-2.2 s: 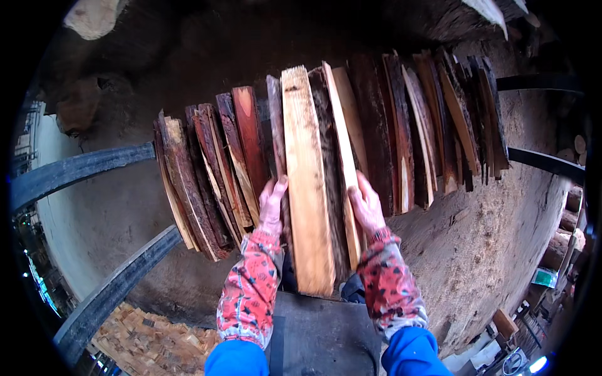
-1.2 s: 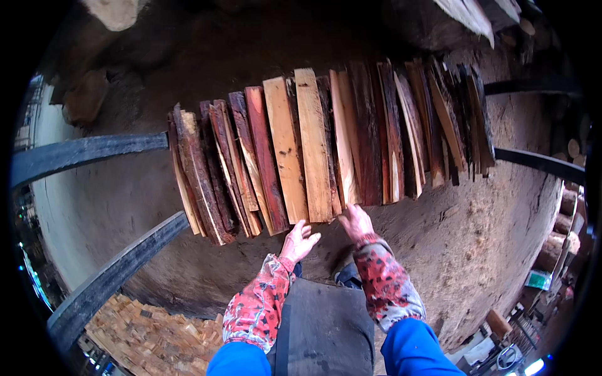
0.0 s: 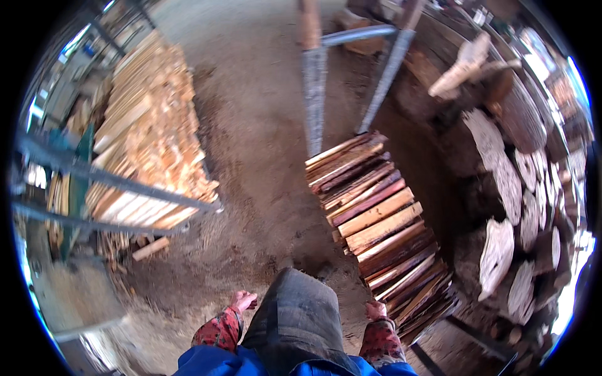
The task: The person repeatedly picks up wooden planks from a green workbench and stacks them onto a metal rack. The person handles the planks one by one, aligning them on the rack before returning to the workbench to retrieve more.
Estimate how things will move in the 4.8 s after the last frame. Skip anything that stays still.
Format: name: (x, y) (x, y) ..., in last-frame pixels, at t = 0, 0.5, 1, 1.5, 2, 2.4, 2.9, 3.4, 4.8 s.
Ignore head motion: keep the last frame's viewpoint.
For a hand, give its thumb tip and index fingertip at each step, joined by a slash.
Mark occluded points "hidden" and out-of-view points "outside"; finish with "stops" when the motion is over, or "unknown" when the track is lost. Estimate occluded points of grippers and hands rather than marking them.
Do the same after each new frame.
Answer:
left hand: (256, 293)/(251, 296) (242, 312)/(244, 316) (208, 328)/(213, 329) (207, 341)/(214, 342) (190, 337)/(195, 337) (141, 330)/(144, 330) (139, 319)/(142, 320) (120, 309)/(120, 313) (110, 302)/(112, 303)
right hand: (366, 304)/(366, 306) (326, 285)/(329, 283) (259, 279)/(263, 278) (198, 260)/(201, 259) (156, 262)/(159, 261) (140, 259)/(143, 256) (95, 262)/(96, 258) (81, 262)/(81, 258) (61, 215)/(57, 211)

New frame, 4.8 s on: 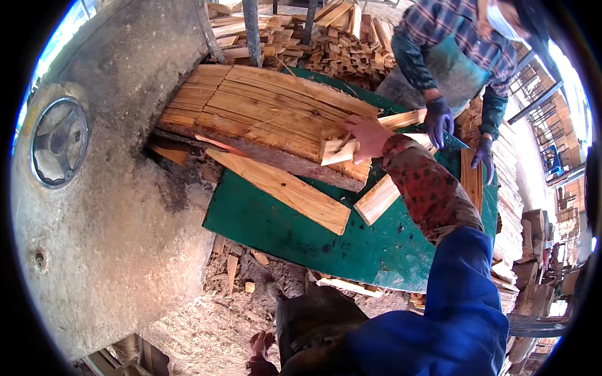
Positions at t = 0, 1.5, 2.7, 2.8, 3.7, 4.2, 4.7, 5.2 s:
bundle of wooden offcuts: (384, 193) (263, 266) (277, 254) (278, 255) (272, 246) (280, 245) stops
pale narrow plank: (367, 134) (257, 263) (268, 248) (268, 249) hidden hidden hidden hidden
tapered wooden plank: (284, 189) (284, 189) (284, 189) (284, 189) (249, 185) (284, 204) (302, 216) (396, 203)
bark-backed wooden slab: (280, 157) (280, 157) (309, 189) (289, 191) (260, 222) (267, 227) (271, 231) (268, 227)
left hand: (261, 331)/(265, 334) (277, 283)/(269, 268) (258, 245)/(259, 239) (257, 244)/(258, 241) (265, 241)/(263, 240) (266, 242)/(261, 238) (263, 242)/(259, 238) (267, 243)/(263, 240)
right hand: (356, 160)/(339, 126) (250, 252)/(258, 234) (357, 239)/(362, 235) (345, 246)/(348, 240) (301, 232)/(301, 207) (344, 229)/(344, 227) (357, 244)/(359, 245) (433, 225)/(448, 209)

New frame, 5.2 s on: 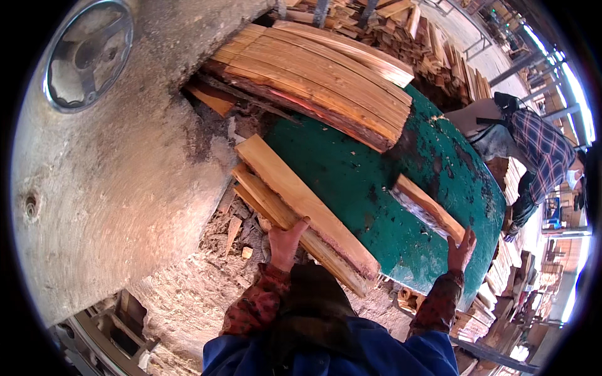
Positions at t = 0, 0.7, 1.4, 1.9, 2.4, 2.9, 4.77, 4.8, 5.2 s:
bundle of wooden offcuts: (303, 218) (278, 208) (264, 200) (277, 206) (276, 212) (274, 209) (269, 204) stops
tapered wooden plank: (428, 209) (399, 190) (399, 190) (399, 190) (399, 190) hidden hidden hidden hidden
bark-backed wooden slab: (307, 202) (268, 188) (257, 179) (269, 189) hidden hidden hidden hidden hidden
thin dark bark strip: (246, 97) (246, 97) (238, 97) (262, 110) (284, 179) (290, 189) hidden hidden hidden
reddish wooden slab: (299, 105) (299, 105) (299, 105) (299, 105) (299, 105) (299, 105) (265, 158) (255, 178) (265, 189)
left hand: (307, 220)/(299, 215) (284, 211)/(278, 206) (288, 213)/(282, 206) (288, 210)/(280, 204) (277, 205)/(272, 202) stops
right hand: (451, 237)/(467, 227) (260, 108)/(252, 93) (220, 120)/(220, 88) (274, 138)/(266, 118) (348, 245)/(337, 222) (343, 252)/(336, 235) (294, 183)/(296, 174) (286, 185)/(287, 175) (316, 168)/(326, 153)

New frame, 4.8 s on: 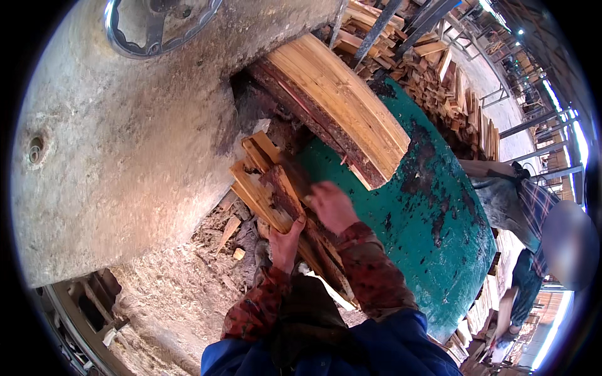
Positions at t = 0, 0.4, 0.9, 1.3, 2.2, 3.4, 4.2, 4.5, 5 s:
reddish wooden slab: (303, 188) (313, 203) hidden hidden hidden hidden hidden hidden hidden
narrow bark-edged plank: (303, 115) (303, 115) (304, 117) (306, 119) (293, 132) (309, 190) (302, 182) (320, 206) (319, 206)
right hand: (312, 198)/(314, 189) (342, 188)/(352, 176) (352, 186)/(368, 178) (351, 194)/(367, 184) (338, 179)/(342, 163) (323, 248)/(324, 225) (321, 244)/(322, 226) (380, 201)/(397, 191) (385, 198)/(379, 195)

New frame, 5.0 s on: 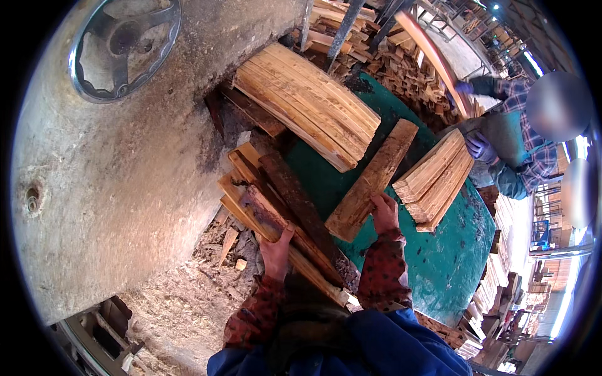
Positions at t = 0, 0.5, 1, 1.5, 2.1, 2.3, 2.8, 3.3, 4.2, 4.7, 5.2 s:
wide rough brown plank: (373, 180) (394, 188) (298, 209) (311, 210) (310, 208) (312, 208) (308, 203) (306, 200) (305, 201) (306, 203) (311, 205)
thin wooden slat: (254, 111) (254, 111) (254, 111) (254, 111) (254, 111) (254, 111) (254, 111) (253, 112) (255, 107) (283, 111) (304, 217)
right hand: (374, 195)/(368, 192) (392, 229)/(386, 218) (349, 256)/(340, 249) (341, 242)/(338, 228) (327, 210)/(328, 197) (306, 167)/(308, 157) (261, 117)/(263, 96) (285, 129)/(284, 106) (272, 119)/(279, 114) (304, 120)/(307, 118) (366, 221)/(367, 215)

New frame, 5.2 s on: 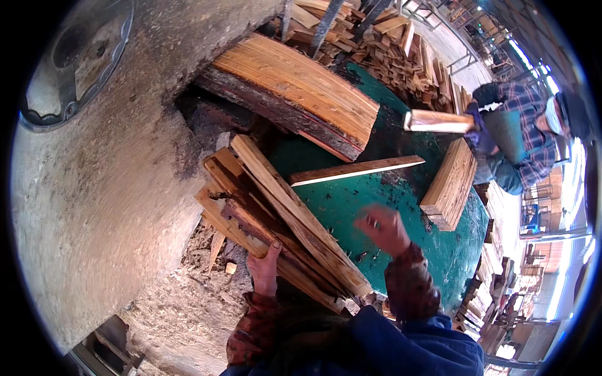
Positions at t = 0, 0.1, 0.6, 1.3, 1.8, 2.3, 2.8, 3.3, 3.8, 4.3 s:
wide rough brown plank: (301, 211) (301, 211) (300, 211) (298, 204) (297, 203) (293, 198) (290, 199) (294, 200) hidden hidden
slim pale-edged plank: (357, 170) (357, 170) (339, 172) (312, 204) (310, 200) (311, 201) (300, 187) (303, 188) (308, 195) (312, 202)
dark bark slab: (277, 113) (277, 113) (277, 113) (277, 113) (277, 113) (277, 113) (302, 136) (263, 137) (285, 208) (295, 232)
right hand: (362, 226)/(362, 219) (375, 190)/(380, 176) (369, 201)/(378, 193) (373, 204)/(385, 191) (369, 201)/(383, 188) (387, 206)/(407, 194) (322, 165)/(334, 151) (307, 160)/(313, 158) (355, 247)/(354, 250) (375, 305)/(375, 299)

